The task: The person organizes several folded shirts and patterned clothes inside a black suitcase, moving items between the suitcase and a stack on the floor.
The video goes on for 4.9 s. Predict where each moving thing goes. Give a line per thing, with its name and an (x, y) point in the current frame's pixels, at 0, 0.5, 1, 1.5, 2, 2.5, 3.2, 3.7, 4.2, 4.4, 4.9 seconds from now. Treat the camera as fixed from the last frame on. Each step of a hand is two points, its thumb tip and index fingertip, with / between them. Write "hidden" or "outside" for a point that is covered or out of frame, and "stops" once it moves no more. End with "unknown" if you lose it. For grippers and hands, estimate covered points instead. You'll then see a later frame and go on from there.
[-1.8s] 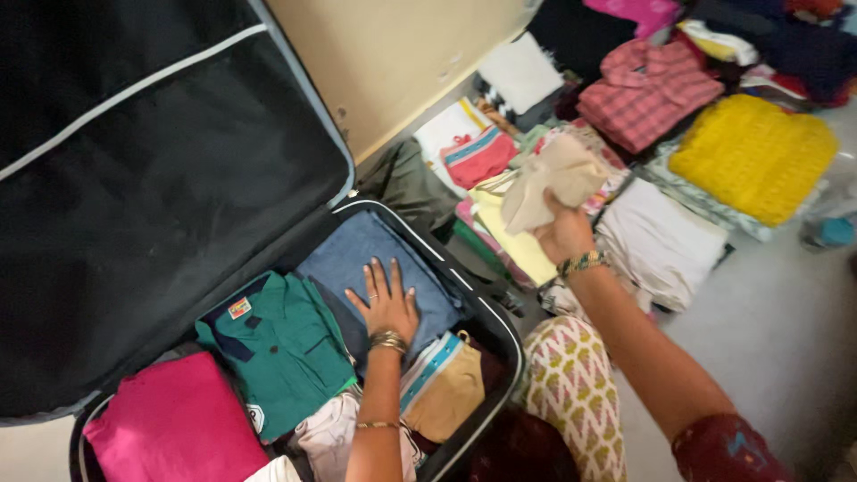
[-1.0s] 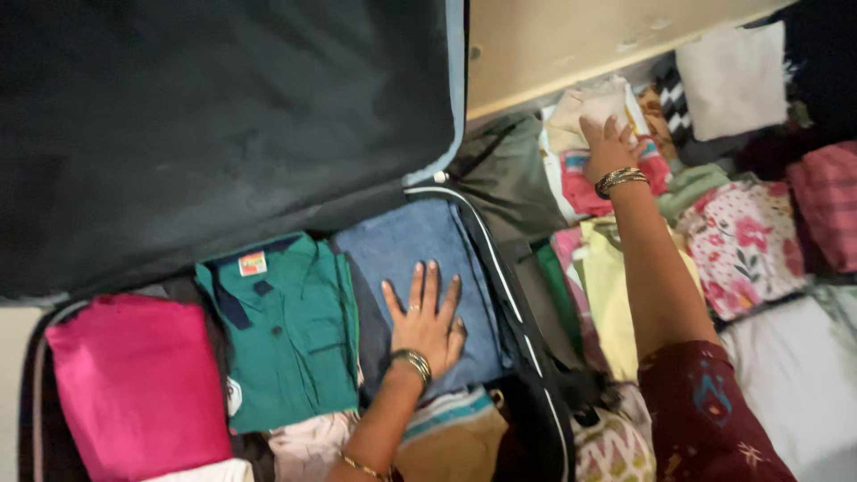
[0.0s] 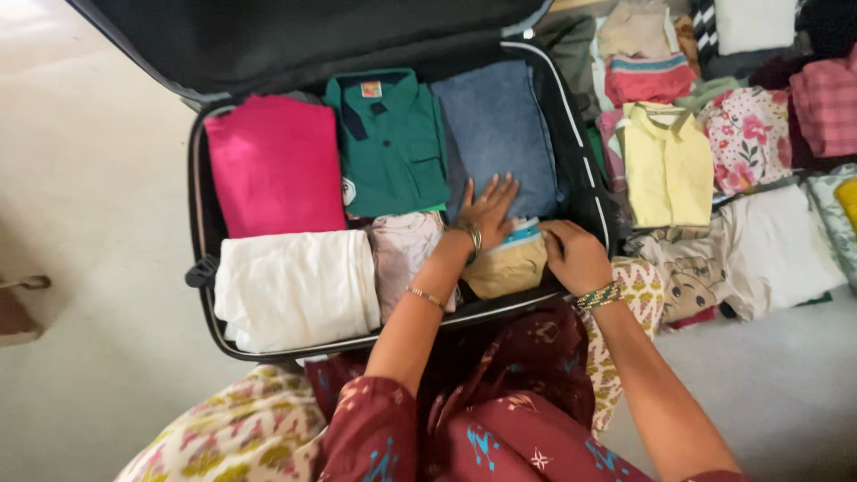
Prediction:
tan underwear with blue waistband: (508, 262) (520, 262) (511, 269) (519, 232) (516, 232) (533, 244) (687, 160) (722, 43) (617, 51) (618, 39) (646, 32)
left hand: (516, 223)/(519, 182) (469, 298)/(521, 257) (464, 289)/(510, 276) (500, 226)/(512, 221) (504, 225)/(538, 209) (500, 237)/(527, 251) (545, 143)/(557, 113) (539, 166)/(533, 127) (535, 167)/(529, 126) (536, 163)/(530, 123) (542, 166)/(537, 126)
right hand: (546, 236)/(540, 226) (555, 231)/(552, 223) (541, 235)/(539, 228) (558, 228)/(556, 218) (560, 230)/(556, 233) (543, 259)/(556, 215) (667, 173)/(673, 148) (703, 60)/(709, 52) (637, 58)/(636, 23) (635, 51)/(636, 16) (613, 196)/(594, 174)

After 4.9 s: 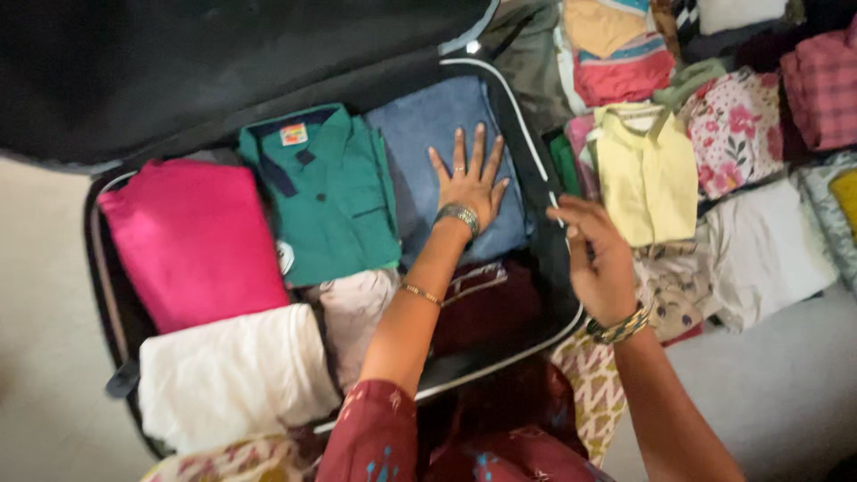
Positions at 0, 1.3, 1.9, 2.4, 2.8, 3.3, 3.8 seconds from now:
maroon underwear: (482, 305) (488, 288) (470, 285) (471, 279) (497, 290) (486, 294) (510, 312)
left hand: (507, 181)/(499, 137) (475, 322)/(475, 304) (468, 326)/(480, 291) (483, 296)/(487, 279) (475, 300)/(473, 283) (474, 263)/(482, 253) (491, 289)/(496, 272)
right hand: (578, 230)/(556, 208) (536, 282)/(519, 279) (526, 277)/(514, 276) (530, 274)/(515, 272) (528, 274)/(514, 273) (496, 292)/(503, 273) (531, 320)/(534, 273)

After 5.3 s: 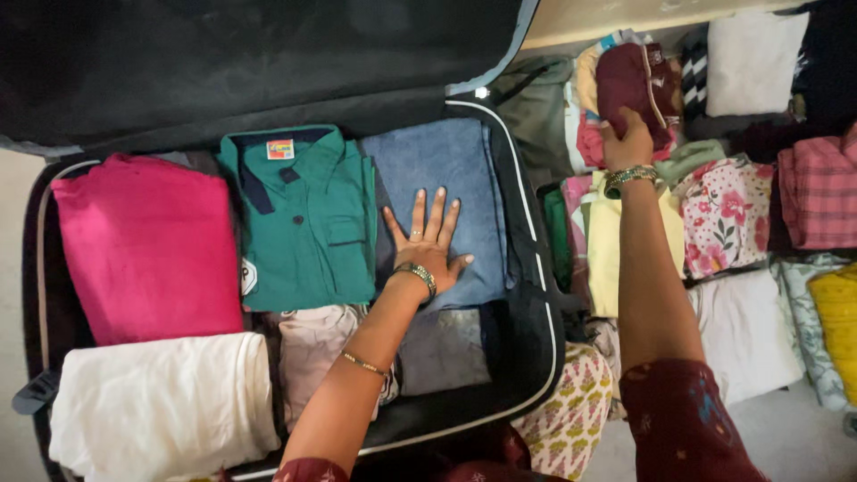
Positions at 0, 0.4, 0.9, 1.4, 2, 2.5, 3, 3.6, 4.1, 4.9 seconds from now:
maroon underwear: (633, 88) (642, 113) stops
gray-lavender small garment: (443, 349) (443, 349) (443, 349) (455, 328) (448, 339) (436, 345) (483, 354) (560, 338) (760, 355) (727, 222)
left hand: (470, 259)/(454, 201) (473, 259)/(461, 201) (459, 352)/(487, 331) (483, 367)/(496, 348) (468, 350)/(482, 352) (461, 309)/(479, 273) (461, 331)/(481, 313) (514, 336)/(511, 269) (465, 283)/(463, 227) (464, 275)/(453, 224)
right hand: (609, 124)/(624, 109) (533, 315)/(524, 313) (531, 329)/(521, 320) (513, 338)/(507, 328) (501, 336)/(499, 327) (467, 376)/(493, 316) (508, 340)/(515, 327) (587, 346)/(592, 347) (764, 383)/(768, 352) (670, 238)/(700, 209)

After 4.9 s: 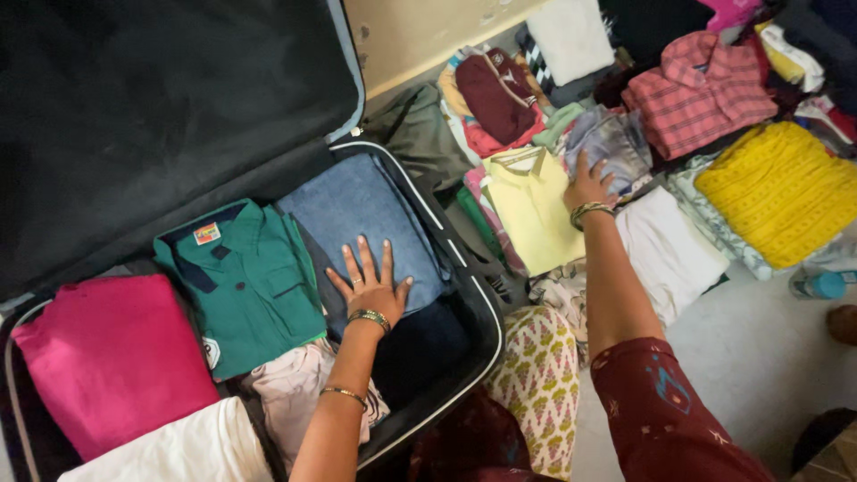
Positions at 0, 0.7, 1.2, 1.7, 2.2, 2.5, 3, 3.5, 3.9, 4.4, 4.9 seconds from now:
gray-lavender small garment: (608, 150) (605, 174) stops
navy folded garment: (422, 348) (422, 348) (411, 335) (437, 319) (428, 343) (430, 336) (451, 298) (462, 331) (600, 309) (679, 188) (618, 142)
left hand: (411, 280)/(384, 242) (415, 300)/(400, 255) (429, 369)/(472, 342) (427, 331)/(445, 300) (417, 294)/(397, 252) (435, 288)/(400, 253) (407, 264)/(385, 260) (436, 288)/(406, 259) (418, 261)/(394, 225) (413, 279)/(392, 237) (414, 279)/(392, 239)
right hand: (574, 181)/(585, 149) (482, 290)/(462, 285) (460, 316)/(438, 308) (474, 309)/(454, 303) (461, 313)/(457, 297) (450, 339)/(449, 306) (481, 313)/(475, 281) (503, 323)/(478, 301) (607, 295)/(592, 258) (684, 193)/(694, 169) (636, 182)/(652, 182)

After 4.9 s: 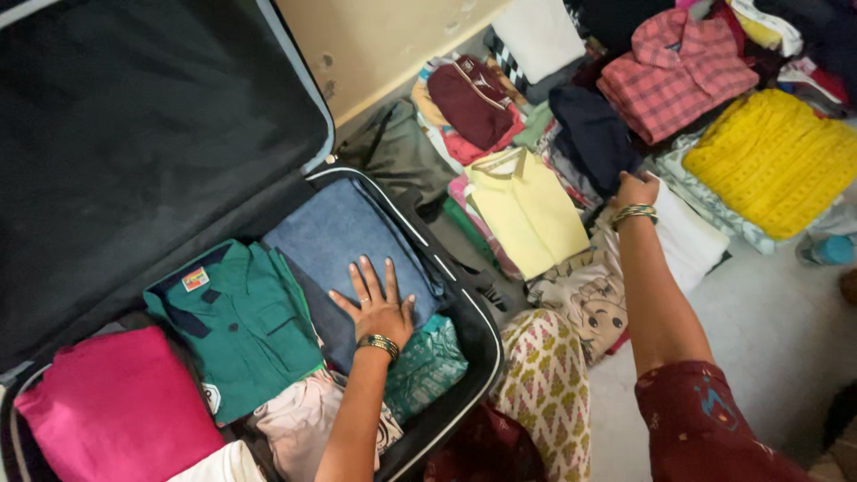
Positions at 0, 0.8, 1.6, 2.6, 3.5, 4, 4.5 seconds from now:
turquoise patterned cloth: (424, 367) (424, 367) (420, 341) (416, 366) (425, 338) (413, 324) (430, 318)
left hand: (412, 298)/(385, 262) (423, 304)/(396, 258) (451, 365)/(466, 328) (407, 317)/(414, 319) (408, 316)/(417, 291) (384, 317)/(395, 291) (417, 318)/(409, 292)
right hand: (620, 172)/(637, 170) (463, 328)/(448, 325) (453, 329)/(445, 326) (443, 330)/(440, 310) (455, 321)/(476, 271) (449, 345)/(466, 284) (454, 335)/(454, 297)

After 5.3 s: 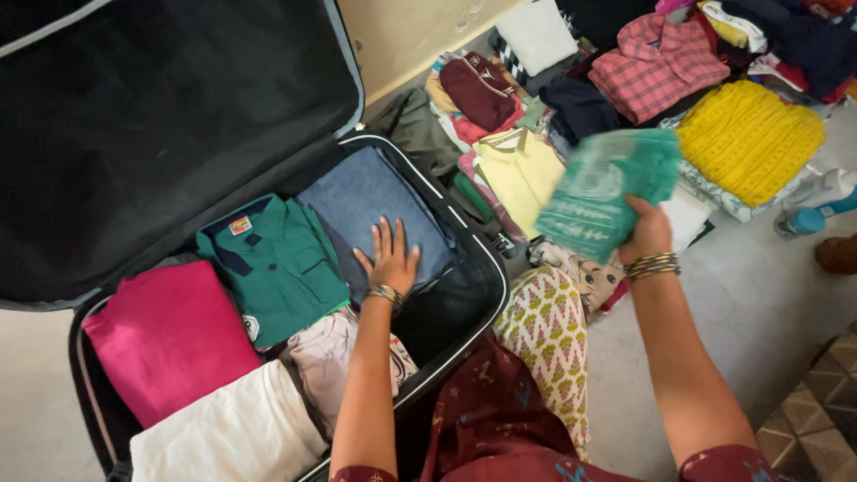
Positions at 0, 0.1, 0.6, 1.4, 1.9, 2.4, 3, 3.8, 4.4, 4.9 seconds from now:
turquoise patterned cloth: (609, 191) (640, 186) (642, 59) (581, 117) stops
pale pink folded garment: (332, 364) (332, 364) (332, 364) (332, 364) (332, 364) (332, 364) (332, 364) (332, 364) (335, 373) (324, 335)
left hand: (416, 249)/(395, 219) (421, 256)/(399, 223) (421, 257)/(400, 227) (420, 257)/(398, 227) (392, 269)/(387, 245) (282, 343)/(277, 307) (313, 347)/(306, 297) (318, 357)/(304, 334) (299, 378)/(317, 357) (302, 347)/(286, 313)
right hand: (631, 194)/(629, 180) (652, 190)/(660, 176) (637, 115)/(652, 82) (546, 185)/(557, 158) (454, 278)/(447, 271) (471, 273)/(459, 270) (467, 273)/(458, 269) (460, 271)/(457, 265) (454, 274)/(454, 269) (437, 284)/(437, 263)

